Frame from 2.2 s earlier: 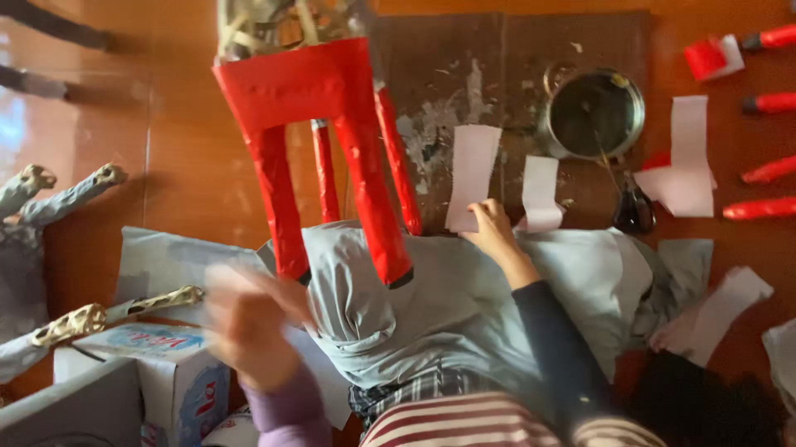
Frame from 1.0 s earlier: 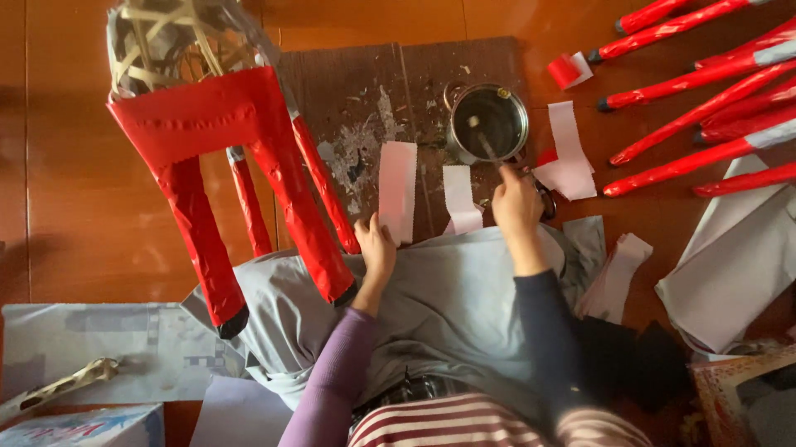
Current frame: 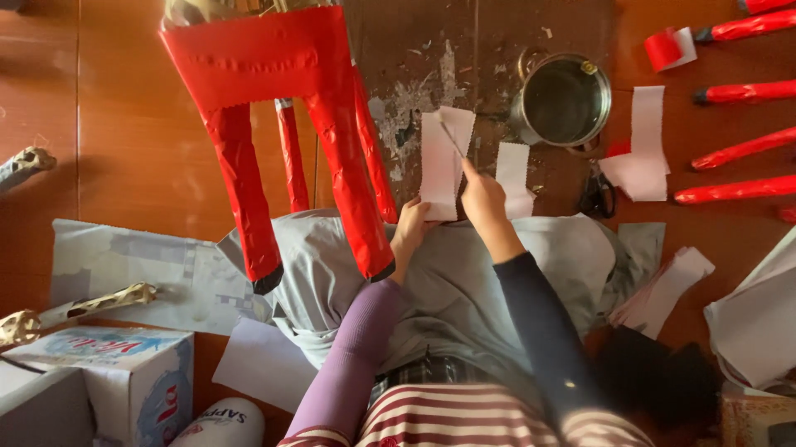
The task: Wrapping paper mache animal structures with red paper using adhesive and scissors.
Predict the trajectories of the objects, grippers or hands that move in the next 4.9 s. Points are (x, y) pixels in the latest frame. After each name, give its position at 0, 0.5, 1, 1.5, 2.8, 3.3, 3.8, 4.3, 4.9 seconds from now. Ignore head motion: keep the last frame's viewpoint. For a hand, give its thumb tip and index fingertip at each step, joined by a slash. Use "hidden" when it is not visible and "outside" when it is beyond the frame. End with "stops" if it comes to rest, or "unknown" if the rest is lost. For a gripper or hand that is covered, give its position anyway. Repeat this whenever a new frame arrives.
red and grey paper mache animal: (259, 60) (259, 60) (259, 60) (259, 60) (259, 60) (259, 60) (259, 60) (255, 14) (242, 11)
thin glue brush: (453, 140) (452, 235) (448, 158) (460, 159) (582, 136) stops
red paper strip with white back: (438, 168) (437, 157) (437, 177) (439, 183) (433, 160) (422, 196) outside outside outside
left hand: (428, 204)/(434, 191) (426, 192)/(439, 186) (427, 207)/(444, 203) (430, 213)/(443, 208) (436, 214)/(433, 198) (355, 258)/(341, 254) (114, 19)/outside (158, 20)/outside (147, 24)/outside
right hand: (473, 183)/(465, 157) (479, 279)/(472, 256) (467, 197)/(464, 175) (480, 201)/(474, 181) (447, 209)/(450, 195) (458, 164)/(456, 166) outside outside outside

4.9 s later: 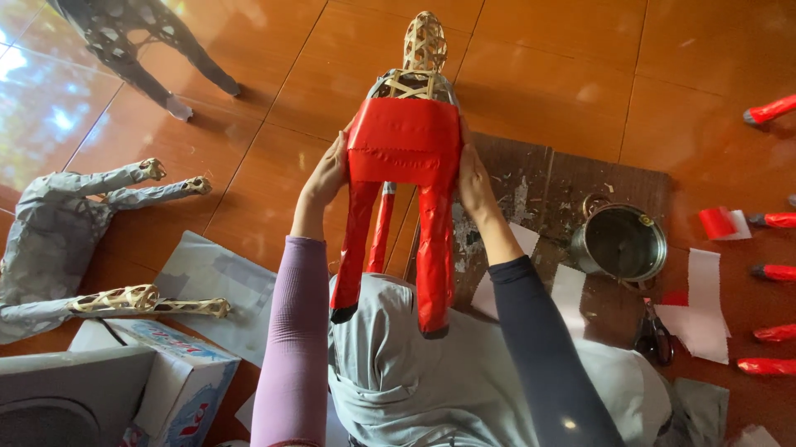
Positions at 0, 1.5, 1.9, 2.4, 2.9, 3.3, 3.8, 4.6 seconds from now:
thin glue brush: (642, 288) (642, 288) (642, 288) (623, 266) (581, 257) (500, 247) (506, 327) (524, 240)
red paper strip with white back: (495, 279) (524, 261) (507, 262) (495, 266) (498, 267) (497, 266) (495, 257) (495, 257)
left hand: (342, 132)/(362, 122) (492, 296)/(483, 275) (481, 287)/(488, 291) (487, 295)/(489, 289) (482, 289)/(491, 288) (481, 293)/(493, 293) (481, 290)/(488, 293) (479, 307)/(478, 281)
right hand: (470, 144)/(461, 116) (501, 296)/(504, 288) (492, 313)/(499, 292) (622, 302)/(630, 288) (585, 294)/(571, 290) (522, 290)/(514, 268) (519, 370)/(516, 354) (521, 288)/(522, 266)

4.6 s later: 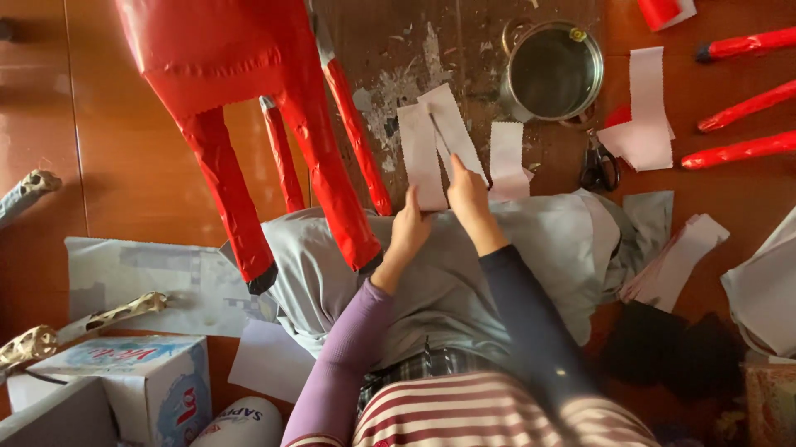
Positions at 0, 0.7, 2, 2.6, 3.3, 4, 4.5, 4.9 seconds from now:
red and grey paper mache animal: (218, 50) (218, 50) (253, 43) (255, 38) (252, 25) (382, 68) (391, 52) (383, 61)
thin glue brush: (439, 133) (575, 133) stops
red paper strip with white back: (420, 158) (465, 167) outside outside hidden hidden hidden hidden
left hand: (423, 213)/(415, 187) (452, 206)/(453, 197) (189, 46)/(180, 3) (196, 48)/(220, 25) (295, 217)/(278, 171) (363, 151)/(349, 120) (365, 147)/(359, 118) (335, 143)/(332, 119)
right hand: (459, 177)/(455, 153) (459, 181)/(457, 180) outside (332, 7)/outside (362, 220)/(346, 164) (423, 151)/(426, 135) (424, 138)/(422, 126) (408, 135)/(414, 104)

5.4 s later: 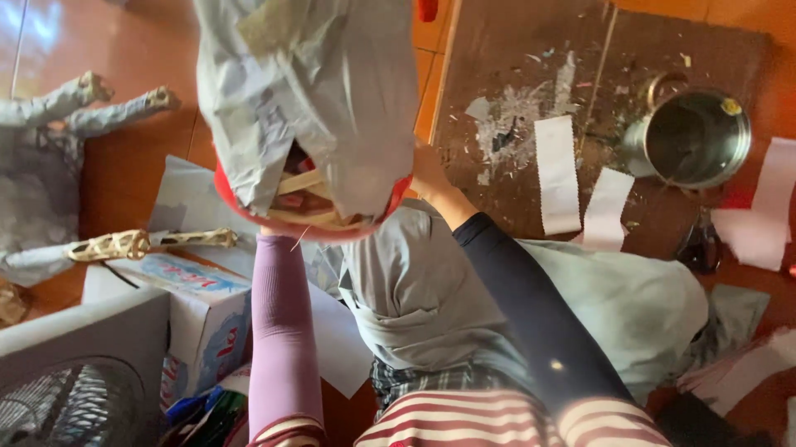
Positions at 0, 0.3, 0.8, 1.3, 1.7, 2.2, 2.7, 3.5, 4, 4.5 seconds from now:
red and grey paper mache animal: (308, 112) (302, 105) (287, 100) stops
thin glue brush: (684, 202) (684, 202) (684, 202) (684, 202) (684, 202) (699, 193) (631, 189) (501, 203) (500, 269) (514, 176)
red paper strip with white back: (557, 174) (557, 174) (557, 174) (520, 164) (490, 170) (481, 179) (486, 184) (491, 183) (498, 181) (491, 185)
left hand: (311, 152)/(321, 136) (308, 148)/(312, 142) (291, 195)/(275, 180) (482, 209)/(471, 195) (486, 212)/(491, 218) (489, 212)/(485, 202) (489, 212)/(491, 209) (485, 213)/(495, 213) stops
right hand: (381, 158)/(383, 140) (368, 178)/(369, 174) (476, 206)/(480, 189) (510, 215)/(514, 209) (489, 254)/(496, 237) (693, 223)/(698, 215) (616, 232)/(598, 232) (525, 241)/(518, 223) (518, 311)/(516, 296) (523, 223)/(519, 196)

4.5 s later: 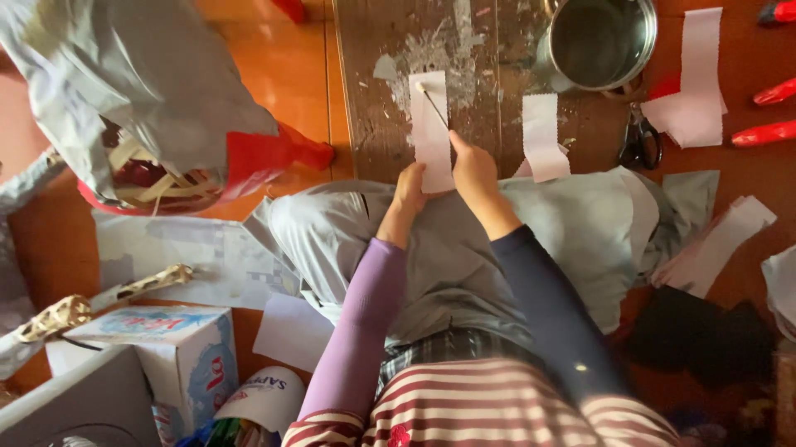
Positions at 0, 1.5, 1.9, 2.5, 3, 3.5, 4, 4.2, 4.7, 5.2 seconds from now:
red and grey paper mache animal: (143, 99) (143, 99) (143, 99) (143, 99) (143, 99) (143, 99) (144, 87) (149, 91) (151, 94) (193, 84)
thin glue brush: (437, 110) (613, 95) stops
red paper strip with white back: (430, 132) (442, 172) (426, 202) (195, 257) (174, 213) (222, 200) (211, 199) (209, 196) (212, 194) (246, 178)
left hand: (424, 162)/(439, 155) (428, 171)/(443, 165) (421, 210)/(400, 179) (128, 287)/(117, 288) (77, 224)/(84, 207) (103, 189)/(126, 181) (92, 196)/(122, 187) (89, 185)/(119, 181) (91, 173)/(111, 177) (127, 161)/(157, 135)
right hand: (464, 156)/(451, 130) (464, 198)/(469, 168) (442, 192)/(436, 185) (308, 200)/(302, 196) (261, 177)/(261, 164) (273, 138)/(258, 125) (261, 146)/(251, 114) (265, 139)/(259, 133) (268, 137)/(267, 135) (294, 124)/(284, 97)

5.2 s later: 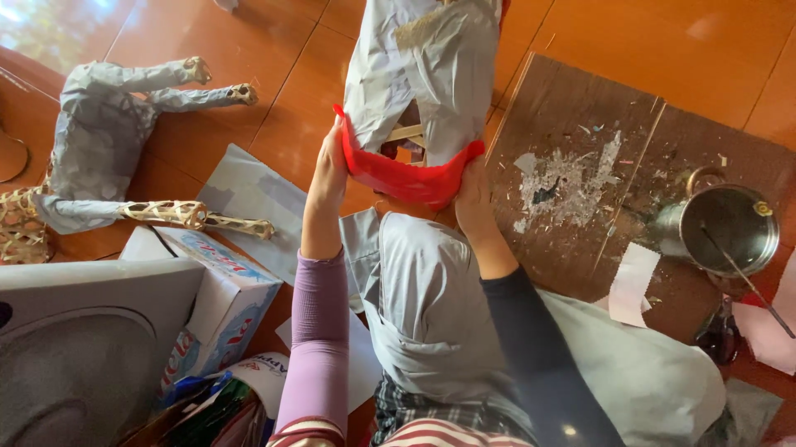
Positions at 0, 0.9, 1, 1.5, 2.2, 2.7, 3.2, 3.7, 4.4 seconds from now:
red and grey paper mache animal: (419, 93) (379, 60) (386, 54) (390, 108) stops
thin glue brush: (748, 281) (748, 281) (748, 281) (748, 281) (748, 281) (748, 281) (712, 252) (650, 243) (551, 219)
red paper strip with white back: (410, 179) (358, 153) (356, 139) hidden hidden hidden hidden hidden hidden
red paper strip with white back: (790, 296) (790, 296) (790, 296) (790, 296) outside (556, 280) (524, 247) (527, 241) (525, 233)
left hand: (335, 121)/(362, 114) (299, 131)/(299, 99) (277, 121)/(289, 89) (476, 262)/(471, 253) (498, 298)/(502, 294) (531, 300)/(539, 288) (516, 268)/(521, 260) (519, 264)/(522, 259) (515, 263)/(523, 266)
right hand: (475, 159)/(470, 135) (434, 166)/(450, 112) (434, 160)/(454, 98) (647, 295)/(657, 290) (793, 359)/outside (596, 294)/(597, 281) (712, 292)/(715, 274) (646, 280)/(628, 277) (559, 265)/(553, 240)

